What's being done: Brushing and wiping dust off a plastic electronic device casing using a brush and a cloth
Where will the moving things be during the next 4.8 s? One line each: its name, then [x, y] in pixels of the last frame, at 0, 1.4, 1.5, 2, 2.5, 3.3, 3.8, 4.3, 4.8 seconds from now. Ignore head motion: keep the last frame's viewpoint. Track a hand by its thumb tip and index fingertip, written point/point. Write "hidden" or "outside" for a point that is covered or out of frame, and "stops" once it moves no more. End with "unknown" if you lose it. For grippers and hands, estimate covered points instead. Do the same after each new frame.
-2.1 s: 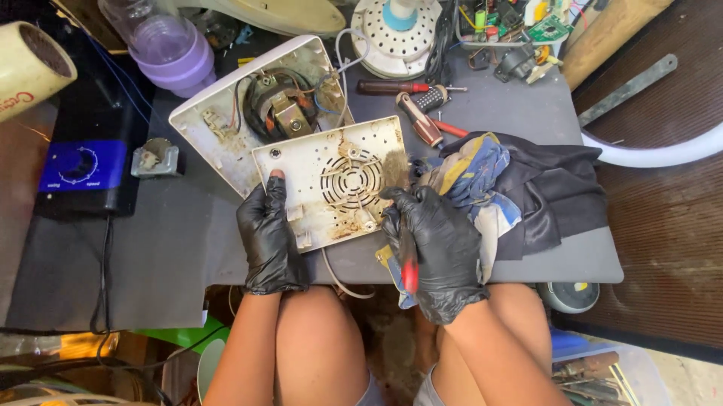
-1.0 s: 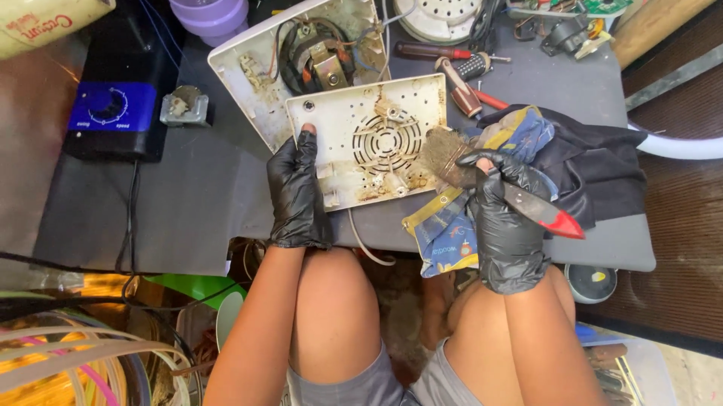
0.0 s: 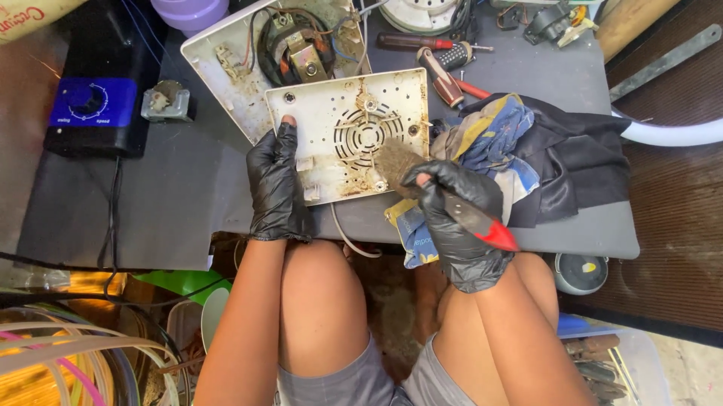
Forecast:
white vented plastic cover: [352, 136] [347, 129] [350, 138] [352, 136] [342, 126] [346, 132] stops
paintbrush with red-tipped handle: [446, 201] [346, 223] [345, 226] [382, 205] [383, 209] [372, 224] [352, 214] [375, 221] [397, 216]
left hand: [293, 119]/[295, 122] [283, 122]/[294, 124] [291, 125]/[298, 131] [293, 122]/[297, 118] [285, 119]/[290, 115] [272, 119]/[284, 115] [281, 126]/[285, 112] [274, 123]/[280, 115] [271, 124]/[282, 120]
right hand: [420, 178]/[418, 168] [329, 221]/[333, 204] [328, 223]/[328, 204] [350, 199]/[356, 196] [346, 201]/[356, 186] [334, 233]/[346, 201] [335, 218]/[343, 187] [353, 218]/[356, 190] [364, 198]/[367, 186]

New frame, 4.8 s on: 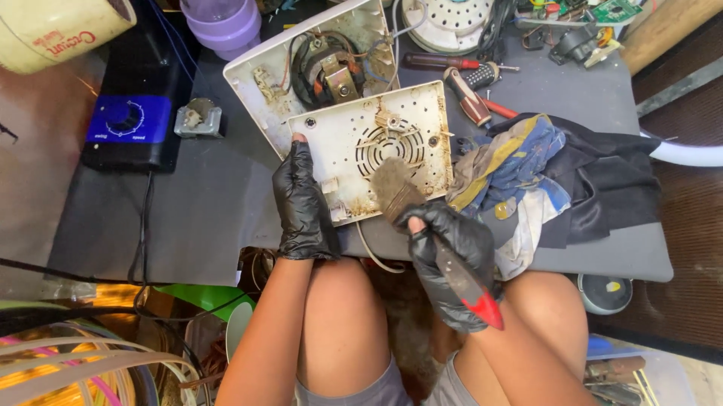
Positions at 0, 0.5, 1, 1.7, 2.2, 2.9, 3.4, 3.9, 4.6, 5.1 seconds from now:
white vented plastic cover: [372, 152] [382, 160] [372, 155] [357, 154] [363, 169] [364, 165] [366, 163] [371, 164] [371, 161] [378, 163]
paintbrush with red-tipped handle: [435, 242] [470, 203] [511, 228] [529, 116] [482, 98] [462, 93] stops
blue patterned rag with yellow trim: [508, 186] [508, 186] [508, 186] [508, 186] [508, 186] [495, 190] [499, 195] [494, 203] [524, 198] [507, 194]
left hand: [301, 144]/[310, 139] [317, 149]/[319, 142] [300, 141]/[315, 140] [290, 144]/[284, 139] [299, 165]/[288, 145] [300, 150]/[294, 143] [300, 147]/[295, 141] [304, 142]/[300, 136] [303, 143]/[300, 133] [332, 134]/[329, 135]
right hand: [400, 223]/[402, 210] [438, 210]/[440, 187] [449, 215]/[452, 208] [491, 163]/[491, 109] [465, 158]/[462, 121] [519, 165]/[523, 143] [558, 171]/[565, 153] [517, 163]/[514, 157] [564, 164]/[585, 128] [448, 202]/[441, 146]

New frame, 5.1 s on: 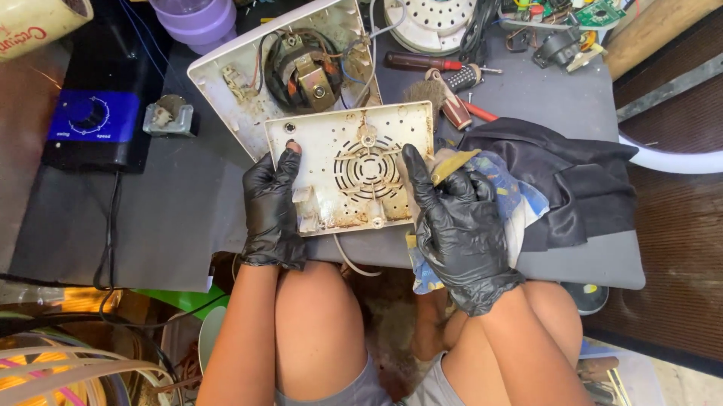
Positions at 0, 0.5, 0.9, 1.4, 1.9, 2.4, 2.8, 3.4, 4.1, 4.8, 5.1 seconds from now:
left hand: [305, 140]/[303, 140] [300, 141]/[299, 141] [300, 138]/[303, 138] [295, 149]/[295, 146] [293, 145]/[293, 144] [301, 144]/[300, 142] [296, 152]/[294, 147] [302, 148]/[300, 144] [291, 151]/[292, 148] stops
right hand: [422, 211]/[414, 155] [410, 209]/[418, 153] [414, 228]/[412, 171] [432, 224]/[418, 161] [435, 231]/[433, 164] [422, 237]/[408, 178] [427, 235]/[424, 175] [440, 237]/[446, 175] [425, 241]/[433, 186] [420, 246]/[420, 188] [408, 239]/[413, 182]

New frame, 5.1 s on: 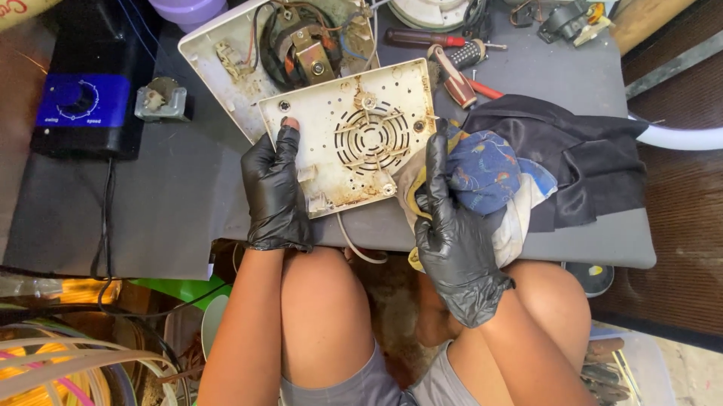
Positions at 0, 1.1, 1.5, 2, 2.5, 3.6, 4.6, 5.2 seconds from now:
white vented plastic cover: [354, 138] [350, 138] [348, 136] [352, 145] [355, 140] [366, 159] stops
left hand: [289, 129]/[289, 127] [284, 125]/[291, 124] [285, 122]/[290, 121] [286, 127]/[293, 125] [287, 126]/[295, 124] [302, 142]/[305, 136] stops
right hand: [413, 221]/[416, 162] [421, 210]/[431, 160] [431, 200]/[442, 141] [425, 204]/[449, 145] [428, 203]/[453, 141] [422, 199]/[438, 143] [408, 204]/[408, 151] [409, 198]/[414, 137]

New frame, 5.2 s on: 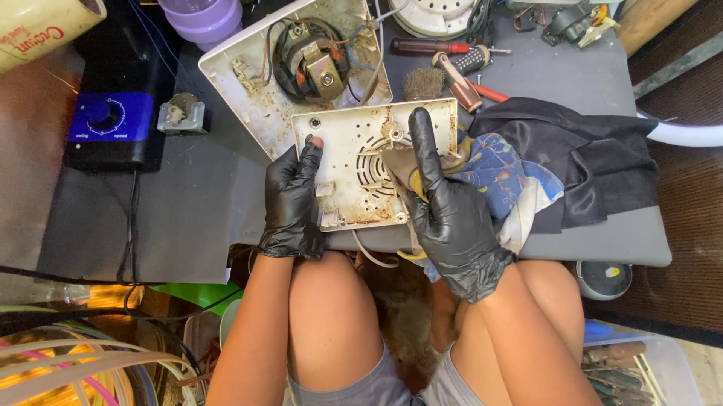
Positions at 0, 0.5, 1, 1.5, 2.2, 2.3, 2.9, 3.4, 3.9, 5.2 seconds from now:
right hand: [416, 201]/[419, 141] [401, 195]/[412, 135] [405, 190]/[409, 144] [421, 201]/[426, 153] [414, 212]/[412, 155] [415, 207]/[408, 152] [419, 196]/[419, 144] [422, 194]/[418, 150] [415, 198]/[416, 152] [448, 178]/[454, 115]

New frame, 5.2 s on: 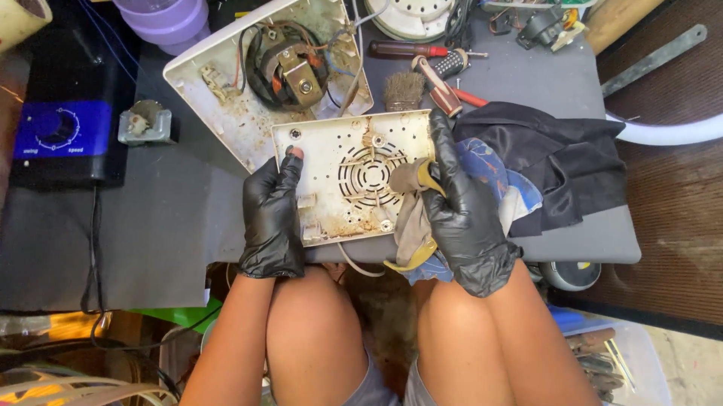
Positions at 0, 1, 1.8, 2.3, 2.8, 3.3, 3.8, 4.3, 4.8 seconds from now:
white vented plastic cover: [359, 177] [363, 165] [365, 160] [363, 160] [359, 157] [359, 155] [356, 158] [343, 151] [392, 141]
blue patterned rag with yellow trim: [463, 201] [474, 194] [465, 196] [467, 200] [465, 201] [468, 204] [466, 220] [471, 219] [455, 226]
left hand: [298, 151]/[301, 152] [305, 144]/[305, 145] [305, 143]/[315, 152] [308, 144]/[313, 147] [311, 144]/[309, 142] [314, 145]/[305, 138] [312, 144]/[297, 135] [269, 155]/[266, 142] [331, 175]/[325, 158]
right hand: [437, 188]/[442, 126] [452, 212]/[436, 150] [429, 216]/[413, 155] [438, 213]/[430, 156] [441, 215]/[432, 158] [436, 212]/[431, 153] [453, 201]/[444, 149] [485, 185]/[491, 145] [458, 188]/[489, 156]

